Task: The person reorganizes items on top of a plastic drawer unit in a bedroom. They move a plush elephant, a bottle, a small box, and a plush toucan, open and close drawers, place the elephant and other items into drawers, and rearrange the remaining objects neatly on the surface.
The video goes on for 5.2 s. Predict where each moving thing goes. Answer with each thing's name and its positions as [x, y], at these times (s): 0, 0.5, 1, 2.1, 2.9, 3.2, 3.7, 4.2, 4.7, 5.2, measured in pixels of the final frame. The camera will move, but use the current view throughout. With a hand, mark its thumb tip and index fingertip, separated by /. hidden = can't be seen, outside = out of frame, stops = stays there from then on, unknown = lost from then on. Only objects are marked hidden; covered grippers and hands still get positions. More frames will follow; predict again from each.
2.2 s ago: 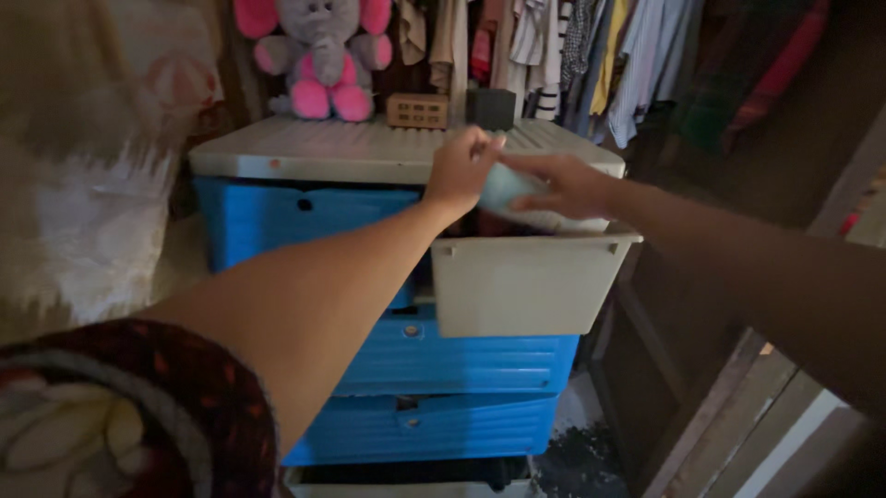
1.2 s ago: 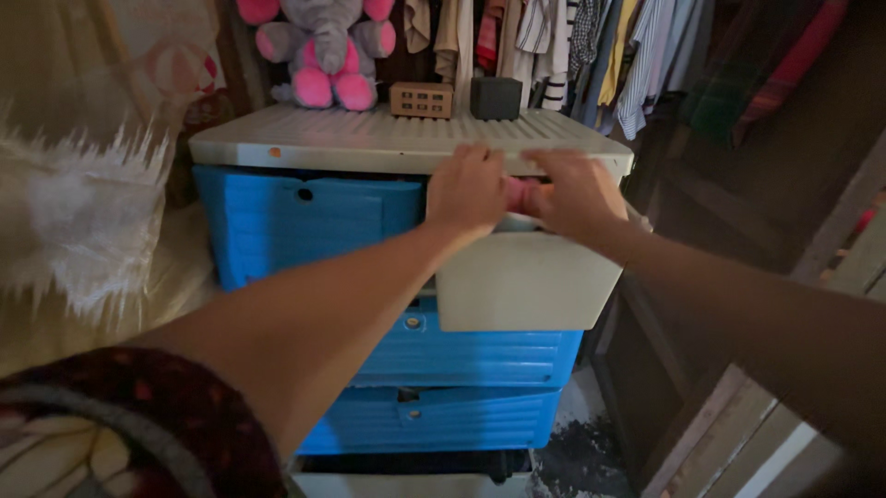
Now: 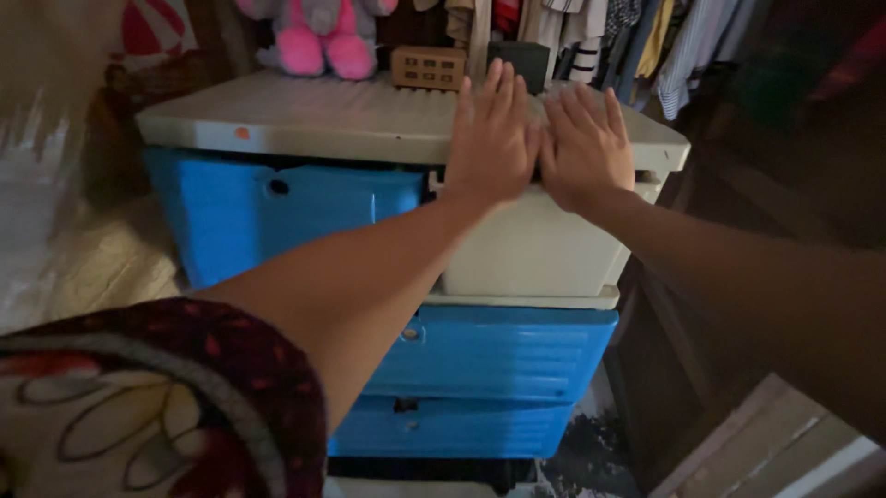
small blue plastic drawer: [284, 224] [284, 224] [284, 224] [342, 240] [350, 280] [349, 298] [327, 314] [353, 336] stops
left hand: [538, 122]/[517, 77] [529, 125]/[511, 94] [438, 127]/[429, 82] [326, 177]/[304, 149] [305, 186]/[277, 210] [302, 209]/[271, 225] [295, 239]/[251, 236] [441, 87]/[410, 80] [539, 25]/[500, 29] [518, 10]/[477, 31]
right hand: [544, 129]/[548, 95] [533, 127]/[539, 139] [457, 144]/[457, 105] [368, 214]/[389, 159] [354, 252]/[389, 208] [347, 279]/[383, 224] [328, 278]/[367, 247] [467, 81]/[506, 66] [556, 44]/[585, 46] [546, 29]/[564, 36]

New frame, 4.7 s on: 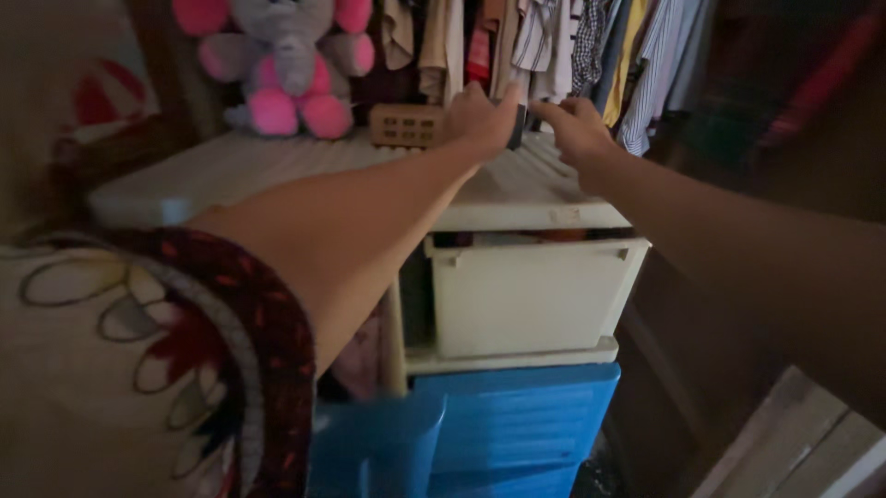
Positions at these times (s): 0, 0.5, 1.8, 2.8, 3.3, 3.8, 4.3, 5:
small black box: [515, 127] [515, 127] [479, 124] [316, 179] [314, 252] [310, 319] [315, 342] [326, 336]
left hand: [516, 87]/[476, 89] [491, 71]/[451, 89] [459, 75]/[433, 108] [329, 139]/[291, 145] [334, 207]/[312, 185] [334, 248]/[323, 246] [351, 268]/[315, 260] [348, 289]/[346, 297]
right hand: [535, 105]/[560, 105] [519, 88]/[535, 93] [473, 89]/[475, 89] [381, 157]/[387, 139] [371, 227]/[374, 202] [338, 265]/[343, 255] [345, 287]/[355, 270] [330, 326]/[339, 306]

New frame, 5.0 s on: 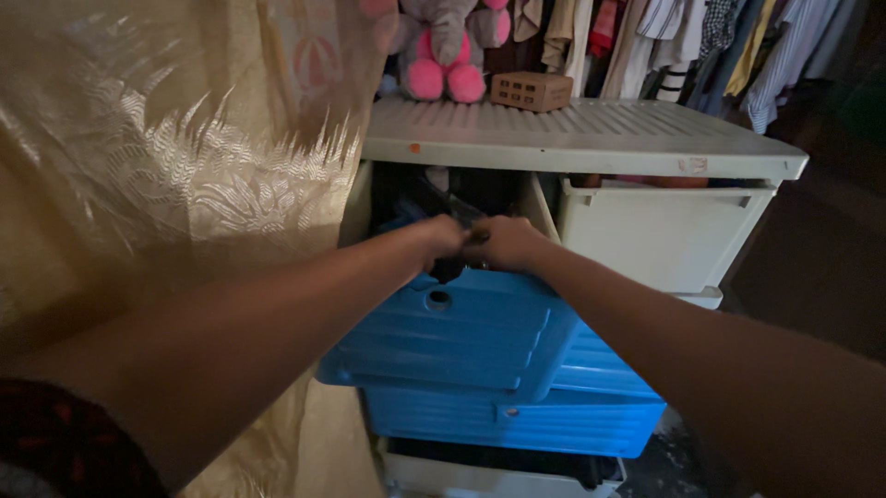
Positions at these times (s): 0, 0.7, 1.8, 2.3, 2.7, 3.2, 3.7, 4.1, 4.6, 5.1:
small black box: [473, 255] [472, 261] hidden [491, 260] stops
left hand: [471, 232]/[465, 240] [470, 244]/[464, 252] [482, 221]/[463, 220] [526, 49]/[492, 33] [528, 48]/[490, 34] [511, 66]/[480, 71] [509, 68]/[473, 72] [503, 63]/[474, 80] [507, 69]/[491, 88] [514, 67]/[499, 90]
right hand: [466, 254]/[468, 242] [466, 260]/[466, 254] [481, 241]/[476, 237] [532, 77]/[576, 34] [561, 83]/[612, 46] [548, 99]/[577, 67] [533, 98]/[568, 78] [554, 81]/[567, 90] [558, 80]/[555, 98] [564, 81]/[564, 97]

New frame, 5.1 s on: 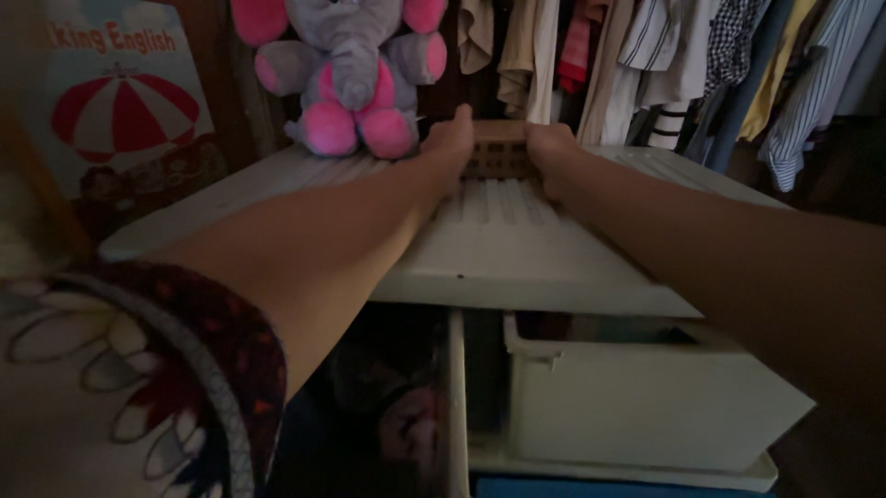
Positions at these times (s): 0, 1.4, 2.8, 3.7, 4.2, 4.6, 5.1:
small brown patterned box: [498, 149] [509, 178] [326, 321] [429, 294] [430, 297] [432, 292] [420, 294]
left hand: [465, 106]/[452, 133] [457, 86]/[459, 133] [236, 210]/[245, 253] [401, 312]/[413, 276] [407, 323]/[385, 284] [398, 333]/[384, 294] [391, 344]/[374, 302]
right hand: [527, 124]/[531, 141] [553, 148]/[555, 162] [372, 292]/[407, 286] [484, 284]/[483, 283] [473, 291]/[475, 281] [506, 324]/[494, 307] [471, 312]/[479, 309]

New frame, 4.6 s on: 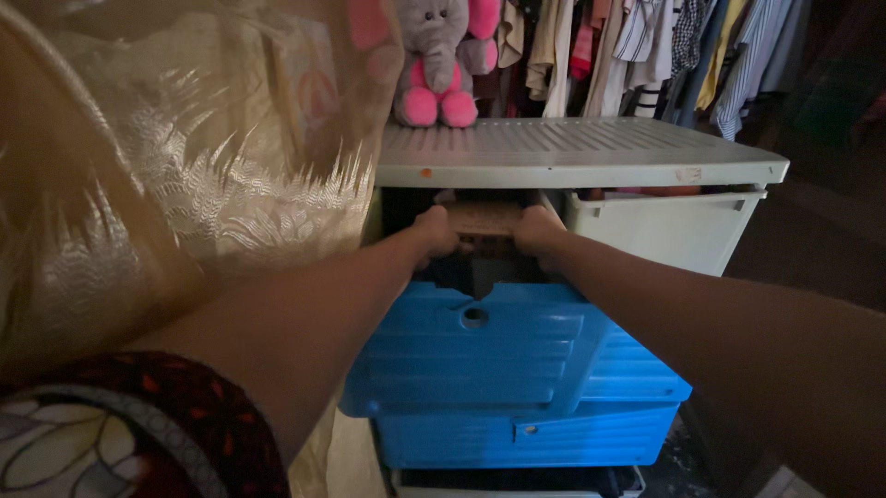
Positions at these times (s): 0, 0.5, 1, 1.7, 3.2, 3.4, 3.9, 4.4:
small blue plastic drawer: [473, 351] [473, 351] [473, 351] [475, 356] [464, 280] [462, 272] [460, 261] [460, 263]
left hand: [469, 250]/[452, 227] [467, 254]/[447, 232] [472, 239]/[450, 219] [470, 240]/[449, 219] [466, 182]/[443, 149] [467, 178]/[446, 145] [474, 173]/[457, 143] [459, 116]/[435, 112]
right hand: [537, 251]/[527, 242] [516, 237]/[520, 238] [489, 228]/[513, 211] [487, 250]/[484, 249] [473, 190]/[476, 158] [481, 189]/[480, 157] [482, 185]/[482, 169] [487, 123]/[491, 108]

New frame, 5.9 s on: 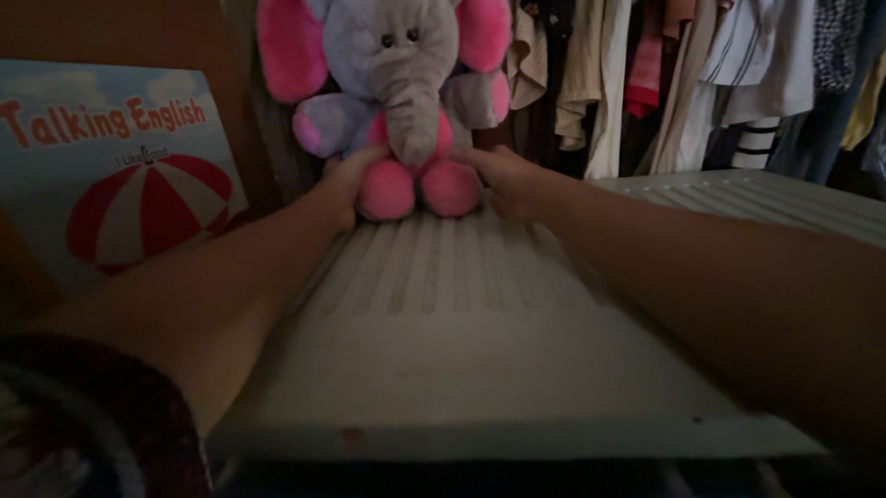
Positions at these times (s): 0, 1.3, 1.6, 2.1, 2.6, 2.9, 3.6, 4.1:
grey and pink plush elephant: [407, 111] [495, 80] [555, 77] [760, 224] outside outside outside outside
left hand: [386, 145]/[366, 149] [440, 141]/[444, 129] [485, 140]/[500, 138] [595, 265]/[591, 222] outside/[630, 453] outside outside outside
right hand: [451, 152]/[469, 155] [515, 188]/[598, 78] [573, 208]/[701, 60] [714, 359]/[874, 231] outside outside outside outside

